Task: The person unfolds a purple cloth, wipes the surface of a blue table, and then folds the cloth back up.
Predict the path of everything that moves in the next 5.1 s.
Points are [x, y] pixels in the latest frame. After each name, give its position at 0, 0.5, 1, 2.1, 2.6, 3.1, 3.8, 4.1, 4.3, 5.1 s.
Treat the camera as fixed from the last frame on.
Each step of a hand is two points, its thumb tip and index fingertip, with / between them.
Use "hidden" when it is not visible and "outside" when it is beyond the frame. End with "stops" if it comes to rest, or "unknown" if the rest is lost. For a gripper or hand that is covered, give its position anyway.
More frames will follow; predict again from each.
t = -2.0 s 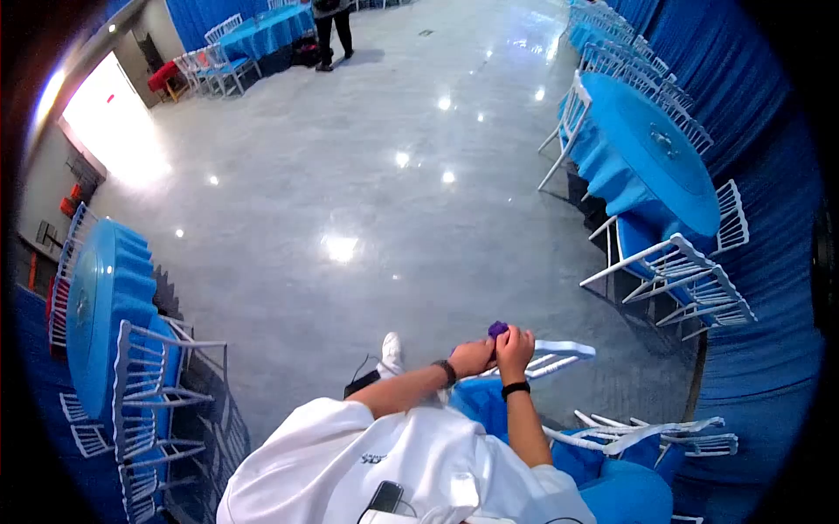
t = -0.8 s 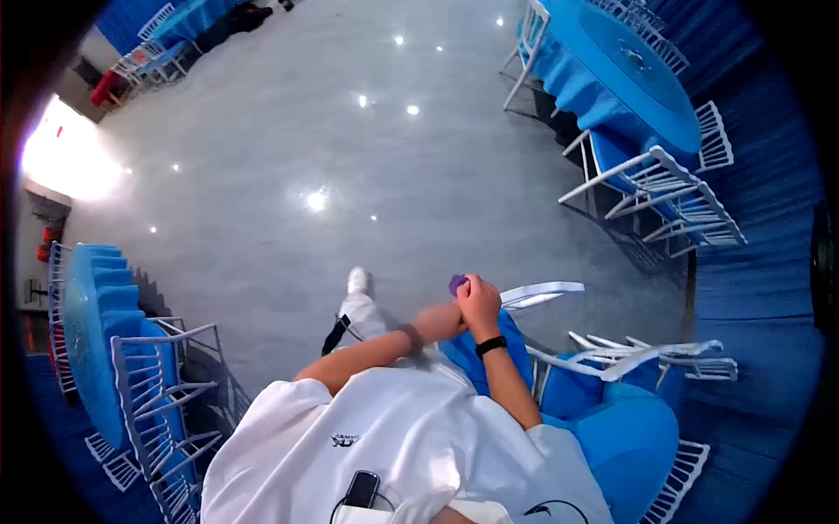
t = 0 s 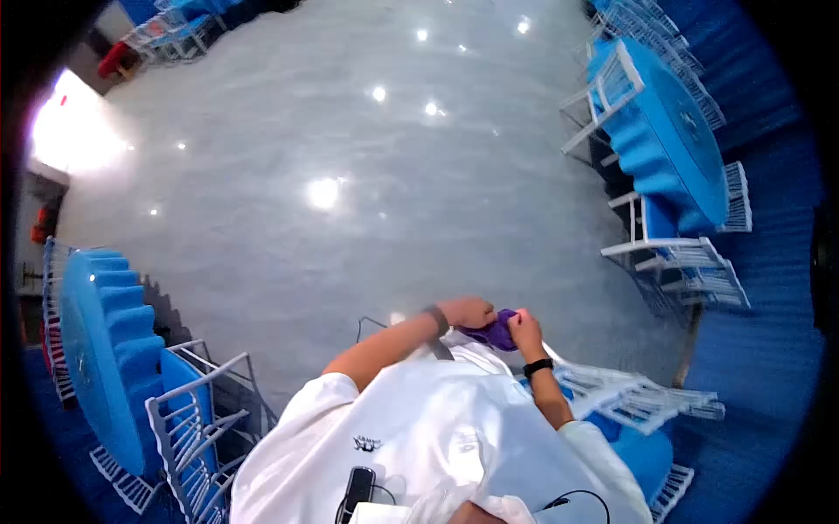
purple cloth: [496, 330] [325, 157] [271, 110] [240, 20] [217, 33] [204, 8] [179, 12] [172, 11] [166, 18] hidden
left hand: [494, 317]/[485, 319] [293, 158]/[291, 159] [251, 113]/[251, 119] [226, 28]/[225, 33] [204, 41]/[204, 43] [189, 18]/[190, 19] [167, 20]/[168, 20] [168, 16]/[168, 17] [162, 20]/[163, 21] [162, 18]/[158, 21]
right hand: [514, 316]/[516, 314] [362, 151]/[366, 151] [295, 97]/[290, 99] [256, 12]/[258, 11] [234, 21]/[236, 21] [217, 1]/[219, 1] [189, 6]/[191, 5] [175, 7]/[177, 6] [167, 15]/[168, 14] [166, 17]/[164, 16]

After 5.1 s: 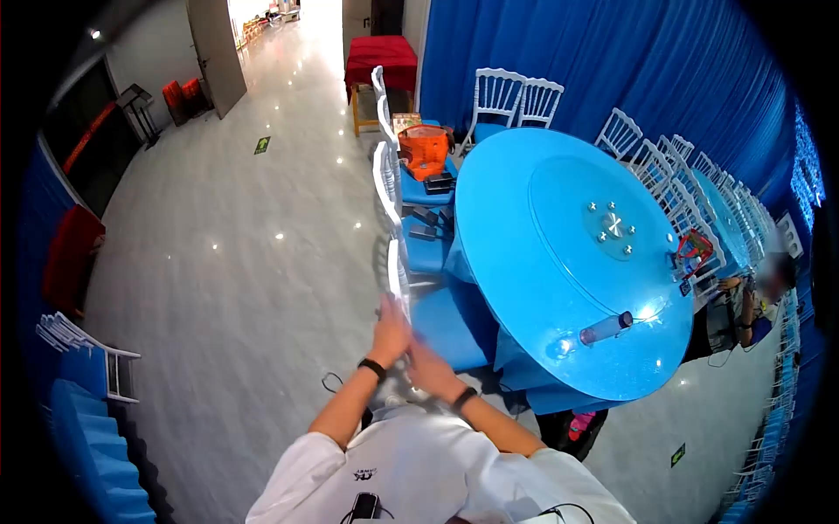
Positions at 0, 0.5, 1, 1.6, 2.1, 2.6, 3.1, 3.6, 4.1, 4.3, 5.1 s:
purple cloth: hidden hidden [389, 315] [436, 438] outside outside outside outside outside outside outside
left hand: [406, 323]/[396, 301] [406, 310]/[403, 285] [412, 336]/[412, 311] [444, 447]/[438, 436] outside outside outside unknown
right hand: [407, 370]/[411, 339] [400, 345]/[412, 320] [415, 365]/[423, 356] [452, 455]/[451, 458] outside outside unknown

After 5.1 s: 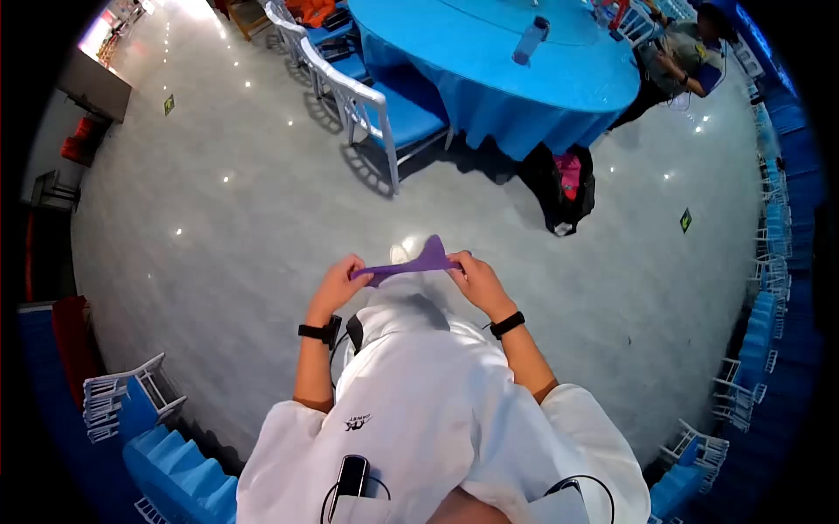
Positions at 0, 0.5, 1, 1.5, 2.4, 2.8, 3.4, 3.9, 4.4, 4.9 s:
purple cloth: [414, 262] [454, 119] [347, 102] [352, 101] [288, 35] [314, 28] [277, 7] [291, 30] [318, 53] [321, 64]
left hand: [368, 276]/[360, 273] [409, 105]/[413, 99] [309, 107]/[311, 105] [333, 98]/[334, 98] [279, 24]/[281, 21] [301, 37]/[306, 33] [266, 8]/[268, 7] [289, 30]/[291, 34] [320, 49]/[323, 50] [321, 58]/[323, 61]
right hand: [451, 272]/[451, 260] [486, 130]/[489, 125] [377, 84]/[380, 77] [366, 97]/[376, 94] [308, 29]/[316, 31] [307, 31]/[311, 30] [271, 11]/[275, 12] [299, 18]/[303, 20] [326, 52]/[330, 55] [325, 68]/[326, 70]

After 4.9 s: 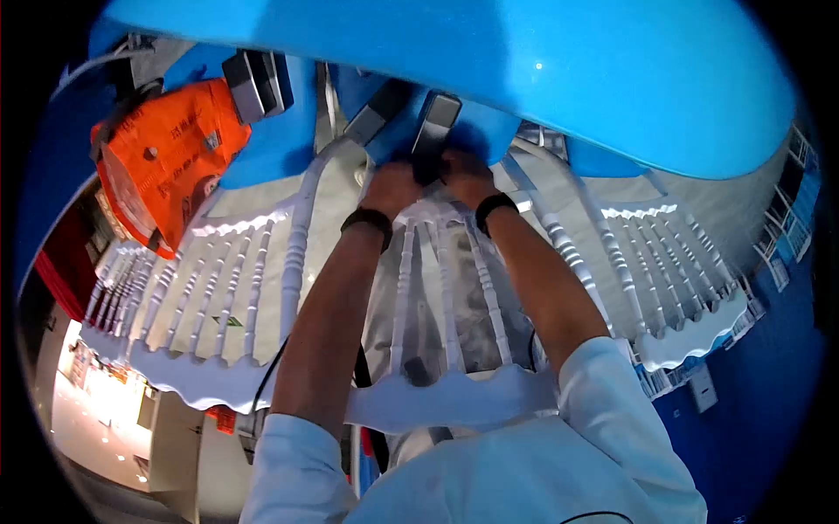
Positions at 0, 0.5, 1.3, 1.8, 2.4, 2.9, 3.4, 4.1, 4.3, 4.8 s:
purple cloth: [427, 170] [465, 130] [449, 171] [447, 172] [469, 147] [471, 186] [457, 397] [608, 372] [576, 377] [620, 376]
left hand: [421, 172]/[415, 161] [475, 171]/[473, 157] [454, 143]/[440, 137] [452, 139]/[444, 129] [463, 160]/[461, 149] [428, 163]/[421, 158] [400, 406]/[403, 391] [563, 395]/[562, 390] [507, 411]/[496, 408] [584, 394]/[583, 383]
right hand: [439, 162]/[440, 159] [477, 119]/[485, 113] [455, 128]/[455, 109] [451, 125]/[448, 103] [486, 123]/[485, 117] [525, 200]/[516, 172] [492, 408]/[500, 387] [571, 386]/[597, 373] [547, 392]/[573, 380] [593, 389]/[620, 378]

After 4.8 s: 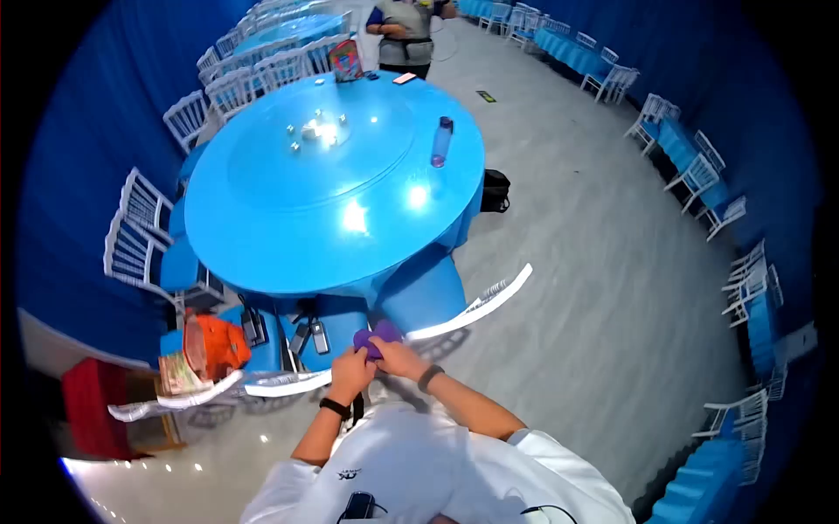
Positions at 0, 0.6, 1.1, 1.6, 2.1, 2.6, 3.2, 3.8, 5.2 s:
purple cloth: [375, 339] [347, 360] [377, 335] [467, 325] [456, 321] [483, 302] [499, 303] [503, 302] [484, 305]
left hand: [370, 362]/[363, 357] [338, 380]/[333, 374] [376, 348]/[368, 344] [459, 328]/[452, 324] [437, 329]/[428, 325] [459, 316]/[454, 312] [484, 306]/[474, 308] [499, 311]/[488, 297] [479, 321]/[467, 307]
right hand: [377, 361]/[370, 337] [349, 385]/[337, 360] [384, 354]/[382, 335] [483, 344]/[482, 332] [476, 320]/[476, 313] [503, 301]/[498, 292] [513, 309]/[509, 308] [513, 300]/[514, 295] [489, 319]/[489, 316]

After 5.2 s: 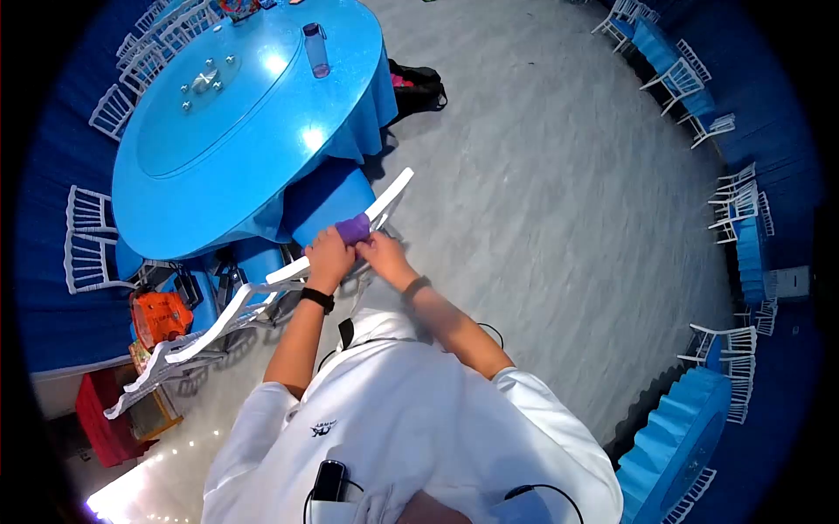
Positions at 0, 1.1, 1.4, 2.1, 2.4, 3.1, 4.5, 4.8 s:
purple cloth: [353, 229] [402, 204] [416, 179] [505, 211] [575, 243] [586, 249] [420, 196] [420, 197]
left hand: [350, 249]/[334, 235] [382, 208]/[381, 189] [397, 184]/[401, 171] [503, 210]/[491, 208] [575, 236]/[568, 234] [594, 244]/[592, 249] [442, 184]/[438, 195] [446, 180]/[448, 187]
right hand: [356, 247]/[363, 242] [412, 226]/[416, 229] [417, 195]/[419, 202] [525, 219]/[518, 224] [586, 254]/[583, 263] [567, 255]/[570, 267] [403, 198]/[391, 187] [399, 194]/[387, 193]

